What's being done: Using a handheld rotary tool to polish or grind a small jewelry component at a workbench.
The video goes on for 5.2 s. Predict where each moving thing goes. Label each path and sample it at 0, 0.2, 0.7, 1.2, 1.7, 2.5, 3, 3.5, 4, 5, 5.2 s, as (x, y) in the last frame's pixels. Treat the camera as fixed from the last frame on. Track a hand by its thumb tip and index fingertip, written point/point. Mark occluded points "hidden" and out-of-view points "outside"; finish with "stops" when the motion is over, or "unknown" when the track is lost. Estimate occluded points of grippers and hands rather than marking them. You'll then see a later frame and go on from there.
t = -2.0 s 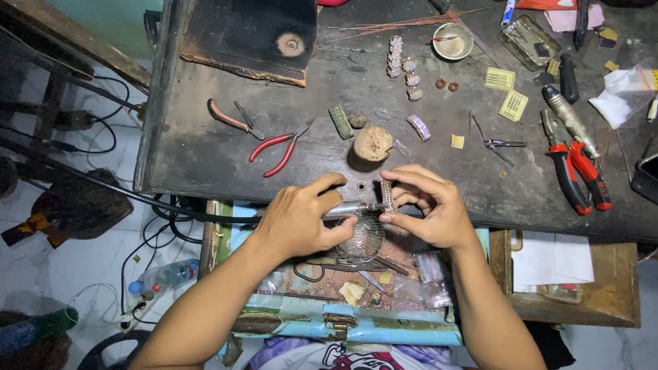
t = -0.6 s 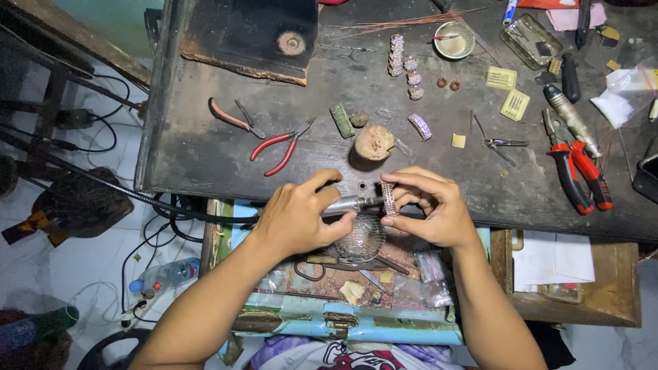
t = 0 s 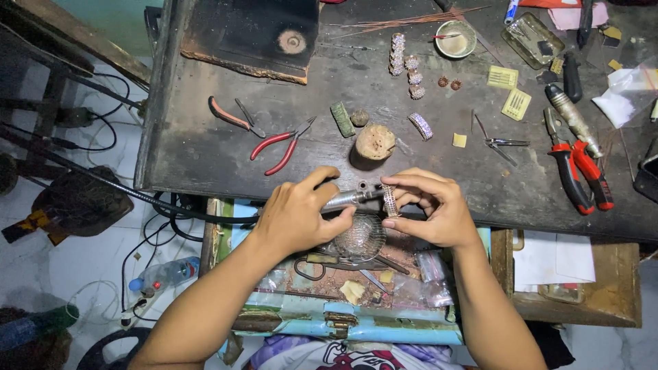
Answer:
left hand: (350, 211)/(334, 200) (352, 219)/(338, 207) (350, 208)/(332, 201) (349, 208)/(331, 204) (350, 210)/(333, 204) (352, 222)/(334, 213) (350, 223)/(333, 211) (351, 224)/(333, 212) (349, 226)/(332, 213) (351, 215)/(333, 207) (346, 209)/(330, 202)

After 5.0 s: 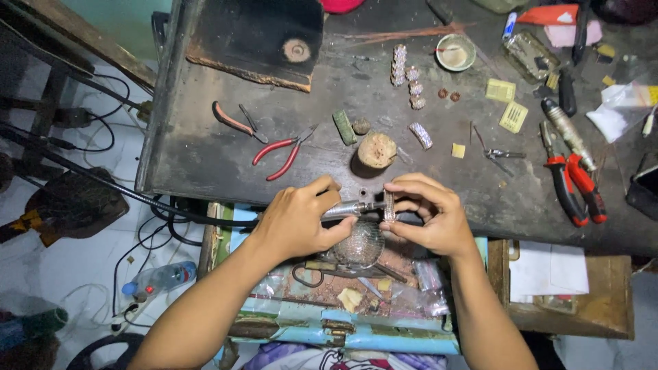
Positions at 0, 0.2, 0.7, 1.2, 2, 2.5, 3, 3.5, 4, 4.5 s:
curved copper jewelry piece: (390, 207) (391, 203) (391, 191) (390, 192) (387, 198) stops
right hand: (383, 225)/(387, 186) (385, 224)/(392, 185) (410, 192)/(398, 174) (394, 211)/(408, 195) (384, 222)/(389, 182) stops

